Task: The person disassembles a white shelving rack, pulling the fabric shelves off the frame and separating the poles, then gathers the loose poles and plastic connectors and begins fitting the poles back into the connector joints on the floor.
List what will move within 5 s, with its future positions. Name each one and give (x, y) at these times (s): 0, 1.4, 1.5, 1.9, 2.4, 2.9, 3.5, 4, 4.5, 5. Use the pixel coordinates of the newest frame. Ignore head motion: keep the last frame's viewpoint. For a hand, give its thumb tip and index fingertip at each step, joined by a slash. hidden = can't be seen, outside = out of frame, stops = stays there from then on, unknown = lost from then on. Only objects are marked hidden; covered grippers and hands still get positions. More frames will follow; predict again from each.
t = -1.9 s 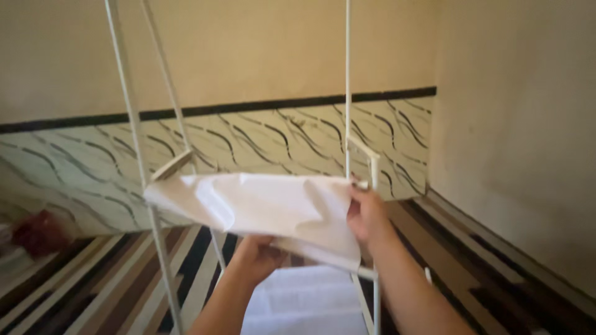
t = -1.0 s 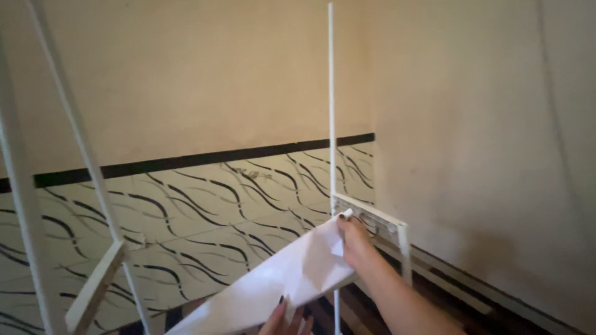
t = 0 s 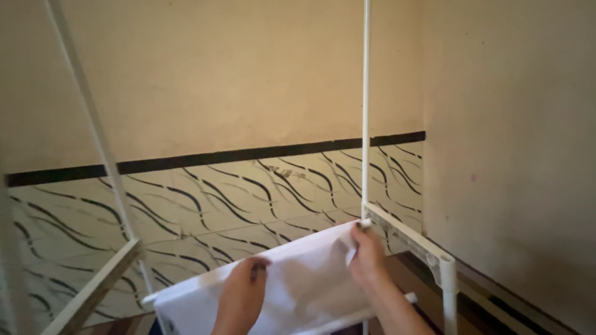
white fabric shelf with two rods: (284, 293) (321, 268) (318, 269) (272, 260) (273, 262) (264, 266) (274, 267) (271, 268) (276, 261) (264, 270)
white pole rack frame: (256, 274) (369, 233) (369, 233) (368, 231) (370, 231) (366, 239) (272, 261) (268, 258) stops
left hand: (262, 270)/(263, 265) (333, 227)/(333, 229) (333, 227)/(333, 228) (333, 220)/(331, 221) (329, 218)/(328, 218) (331, 219)/(333, 220) (347, 218)/(349, 214) (349, 227)/(344, 217) (295, 231)/(305, 213) (175, 206)/(191, 188)
right hand: (354, 226)/(345, 224) (381, 214)/(369, 211) (382, 215)/(370, 211) (381, 215)/(368, 211) (380, 214)/(366, 213) (382, 215)/(371, 209) (374, 207)/(370, 199) (356, 194)/(347, 186) (335, 205)/(328, 198) (235, 234)/(234, 228)

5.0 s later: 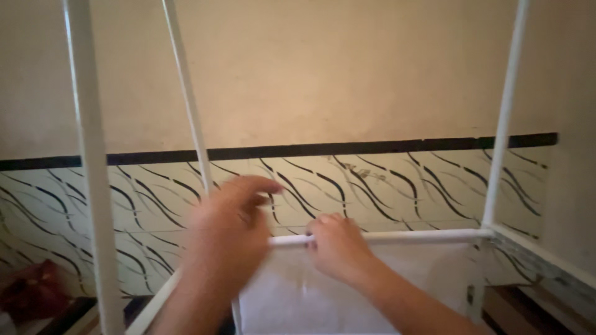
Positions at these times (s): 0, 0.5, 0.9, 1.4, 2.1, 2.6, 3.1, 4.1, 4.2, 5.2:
white fabric shelf with two rods: (345, 296) (360, 287) (359, 292) (360, 289) (358, 292) (341, 291) (339, 307) (309, 289) (309, 288) (342, 301)
white pole rack frame: (340, 270) (340, 270) (340, 270) (348, 278) (353, 281) (355, 286) (345, 305) (425, 282) (422, 284) (403, 298)
left hand: (250, 213)/(269, 192) (207, 241)/(234, 215) (111, 211)/(112, 187) (216, 242)/(221, 248) (226, 237)/(230, 239) (198, 244)/(205, 247) (163, 319)/(157, 303) outside outside outside
right hand: (312, 244)/(311, 237) (242, 259)/(240, 241) (241, 252)/(240, 241) (231, 252)/(236, 251) (226, 244)/(230, 241) (271, 266)/(271, 235) (522, 327)/(528, 283) outside outside outside

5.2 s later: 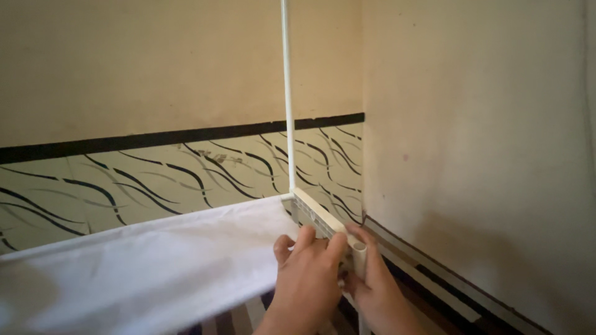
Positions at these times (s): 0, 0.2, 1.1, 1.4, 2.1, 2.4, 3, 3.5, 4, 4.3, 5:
white fabric shelf with two rods: (140, 274) (140, 265) (144, 271) (160, 264) (156, 270) (159, 274) (167, 265) (173, 262) (168, 266) stops
white pole rack frame: (196, 256) (187, 259) (149, 278) (159, 277) (137, 315) (137, 315) (169, 284) (170, 284) (167, 290) (169, 287) (166, 284)
left hand: (334, 277)/(340, 247) (329, 265)/(341, 241) (350, 267)/(340, 235) (343, 262)/(338, 239) (164, 246)/(172, 235) outside outside outside outside outside outside
right hand: (345, 278)/(349, 227) (348, 278)/(349, 221) (347, 265)/(355, 226) (334, 256)/(344, 219) (200, 298)/(190, 251) outside outside outside outside outside outside

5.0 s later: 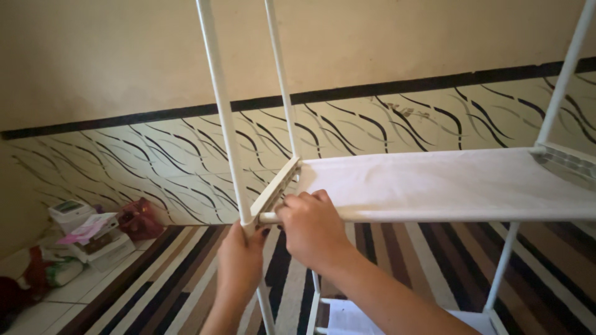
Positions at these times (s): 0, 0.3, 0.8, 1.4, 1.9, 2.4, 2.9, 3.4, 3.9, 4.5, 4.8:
white fabric shelf with two rods: (428, 184) (430, 185) (429, 186) (428, 185) (411, 181) stops
white pole rack frame: (414, 205) (418, 206) (417, 207) (413, 204) (403, 210) (402, 212) (411, 219) (411, 216) (391, 201) (399, 198) (397, 199)
left hand: (261, 230)/(254, 226) (262, 227)/(255, 226) (264, 226)/(255, 229) (267, 237)/(258, 212) (220, 166)/(239, 172) (228, 157)/(238, 161) (242, 171)/(253, 172) (239, 171)/(261, 167) (248, 158)/(273, 163) (265, 157)/(265, 144) (253, 170)/(250, 163)
right hand: (289, 224)/(284, 224) (290, 225)/(283, 224) (288, 226)/(281, 223) (284, 225)/(277, 209) outside outside outside outside (589, 127)/(549, 143) outside/(544, 117) outside/(550, 113)

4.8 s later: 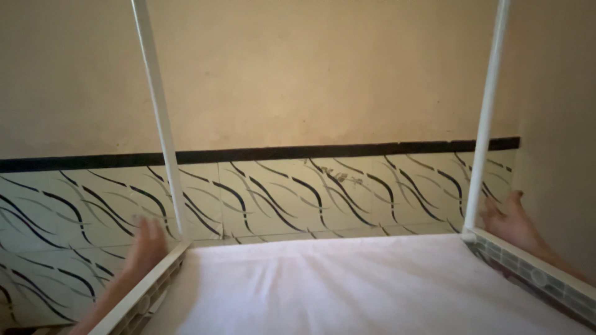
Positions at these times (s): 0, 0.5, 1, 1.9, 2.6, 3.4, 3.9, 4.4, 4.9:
white pole rack frame: (331, 288) (321, 284) (330, 295) (330, 295) (330, 295) (332, 287) (315, 253) (310, 250) (317, 265)
left hand: (146, 247)/(143, 236) (160, 230)/(160, 217) (171, 248)/(178, 225) (333, 324)/(324, 276) outside/(317, 303) outside outside/(149, 322) (177, 312)/(165, 285) (202, 331)/(175, 284)
right hand: (522, 191)/(470, 191) (504, 190)/(457, 194) (513, 186)/(477, 188) outside/(390, 278) outside/(421, 285) outside (508, 289)/(532, 262) (477, 297)/(502, 265) (444, 307)/(462, 258)

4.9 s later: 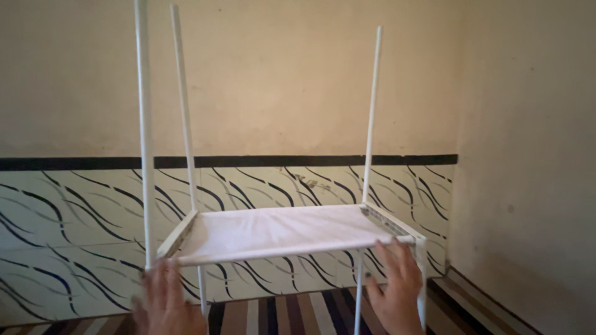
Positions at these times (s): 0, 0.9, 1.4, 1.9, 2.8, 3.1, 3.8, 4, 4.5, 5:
left hand: (192, 301)/(172, 263) (210, 321)/(210, 264) outside outside outside outside outside outside outside outside
right hand: (371, 278)/(382, 242) (341, 278)/(350, 238) (365, 334)/(364, 315) outside outside outside outside outside outside outside

